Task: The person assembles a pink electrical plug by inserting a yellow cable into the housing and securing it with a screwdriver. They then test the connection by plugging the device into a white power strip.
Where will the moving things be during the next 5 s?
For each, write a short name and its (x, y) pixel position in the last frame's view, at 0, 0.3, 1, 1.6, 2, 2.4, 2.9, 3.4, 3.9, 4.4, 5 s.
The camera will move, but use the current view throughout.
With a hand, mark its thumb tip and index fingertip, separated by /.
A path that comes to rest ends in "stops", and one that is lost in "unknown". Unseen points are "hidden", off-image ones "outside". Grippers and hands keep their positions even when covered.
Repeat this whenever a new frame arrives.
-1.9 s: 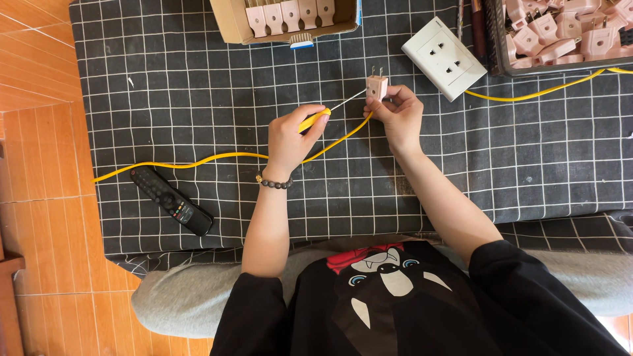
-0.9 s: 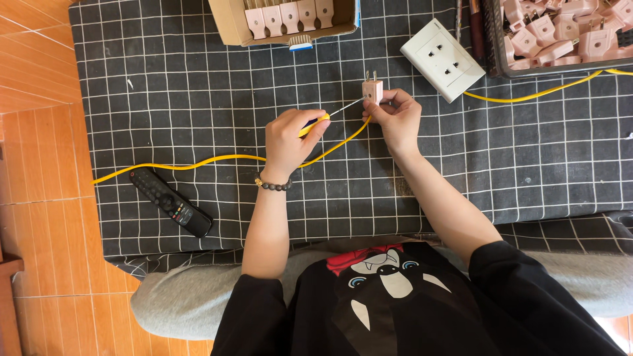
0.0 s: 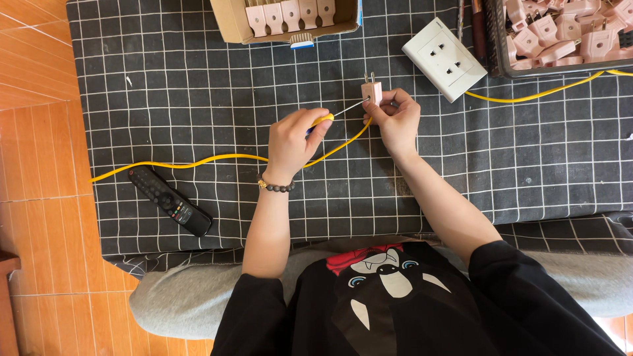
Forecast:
left hand: (330, 120)/(329, 114) (326, 118)/(330, 113) (330, 123)/(323, 117) (332, 121)/(325, 118) (329, 121)/(329, 116) (319, 115)/(321, 108) (328, 120)/(327, 104) (327, 123)/(319, 120) (330, 122)/(322, 121) (325, 117)/(322, 112) (320, 116)/(319, 104)

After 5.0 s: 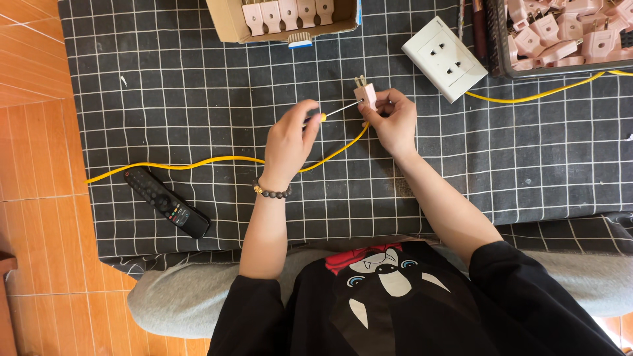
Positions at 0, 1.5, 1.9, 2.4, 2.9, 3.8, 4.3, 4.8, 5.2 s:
pink plug with yellow cable: (366, 96) (365, 96) (365, 96) (363, 96) (384, 112) (355, 111) (351, 121) (353, 121) (346, 117)
yellow and blue screwdriver: (321, 117) (322, 115) (323, 118) (317, 118) (297, 109) stops
white power strip: (444, 58) (444, 58) (444, 58) (444, 58) (444, 58) (444, 58) (444, 58) (442, 54) (373, 108)
left hand: (319, 117)/(318, 104) (320, 115)/(317, 96) (322, 124)/(340, 122) (316, 117)/(314, 101) (297, 112)/(295, 105) (364, 131)/(342, 104) (359, 134)/(349, 105) (357, 132)/(352, 109) (352, 129)/(342, 104)
right hand: (358, 106)/(369, 100) (359, 106)/(369, 100) (358, 106)/(369, 100) (357, 104)/(365, 99) (391, 81)/(368, 87) (367, 98)/(363, 81) (359, 109)/(351, 96) (417, 78)/(466, 40) (380, 134)/(371, 91)

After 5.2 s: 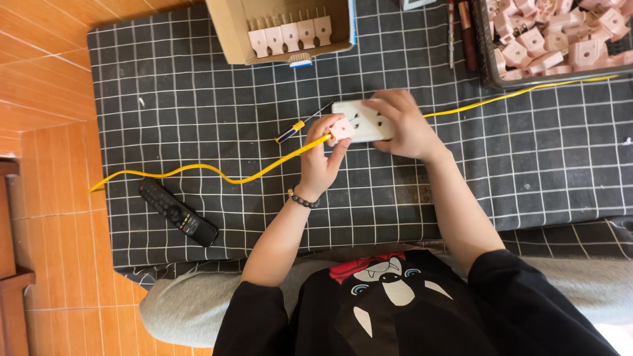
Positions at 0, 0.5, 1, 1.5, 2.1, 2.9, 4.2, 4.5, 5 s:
pink plug with yellow cable: (341, 130) (348, 132) (352, 133) (351, 132) (356, 126) stops
left hand: (348, 140)/(338, 117) (356, 141)/(348, 123) (359, 140)/(354, 122) (358, 142)/(355, 123) (362, 134)/(357, 115) (365, 135)/(358, 123) (365, 133)/(358, 120) (365, 136)/(358, 122) (365, 138)/(359, 121)
right hand: (377, 144)/(365, 105) (363, 158)/(359, 110) stops

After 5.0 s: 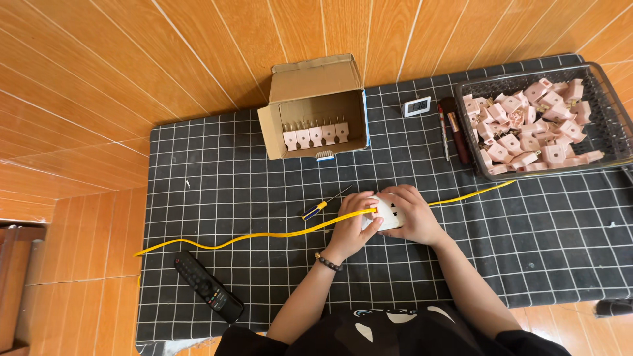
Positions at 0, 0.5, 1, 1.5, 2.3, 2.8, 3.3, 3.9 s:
left hand: (383, 220)/(377, 205) (382, 221)/(376, 205) (385, 233)/(377, 199) stops
right hand: (380, 232)/(379, 197) (380, 232)/(378, 196) (383, 232)/(380, 197) (383, 234)/(385, 183) (384, 232)/(384, 184) (383, 234)/(383, 187) (384, 233)/(381, 193) (384, 233)/(380, 192)

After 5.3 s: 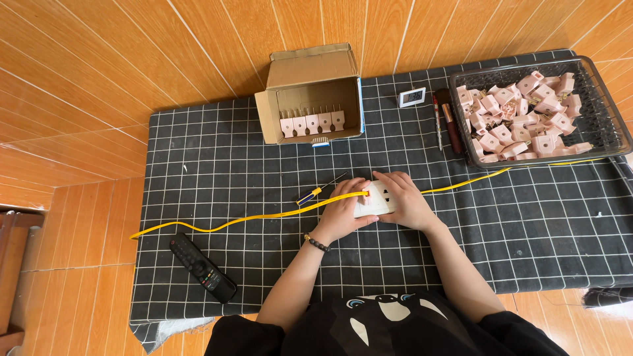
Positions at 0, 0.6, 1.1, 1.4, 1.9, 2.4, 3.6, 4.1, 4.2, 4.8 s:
pink plug with yellow cable: (365, 196) (365, 196) (365, 196) (365, 196) (369, 191) (387, 194) stops
left hand: (376, 218)/(369, 181) (376, 217)/(369, 182) (376, 217)/(370, 181) (376, 218)/(369, 183) (378, 196)/(375, 187) (396, 198)/(393, 184) (383, 214)/(374, 182) stops
right hand: (377, 220)/(374, 176) (377, 219)/(373, 179) (376, 219)/(373, 179) (376, 220)/(373, 180) (374, 220)/(374, 181) (377, 220)/(379, 170) (381, 221)/(384, 167) (380, 220)/(383, 169) (379, 221)/(383, 170) (377, 221)/(378, 181)

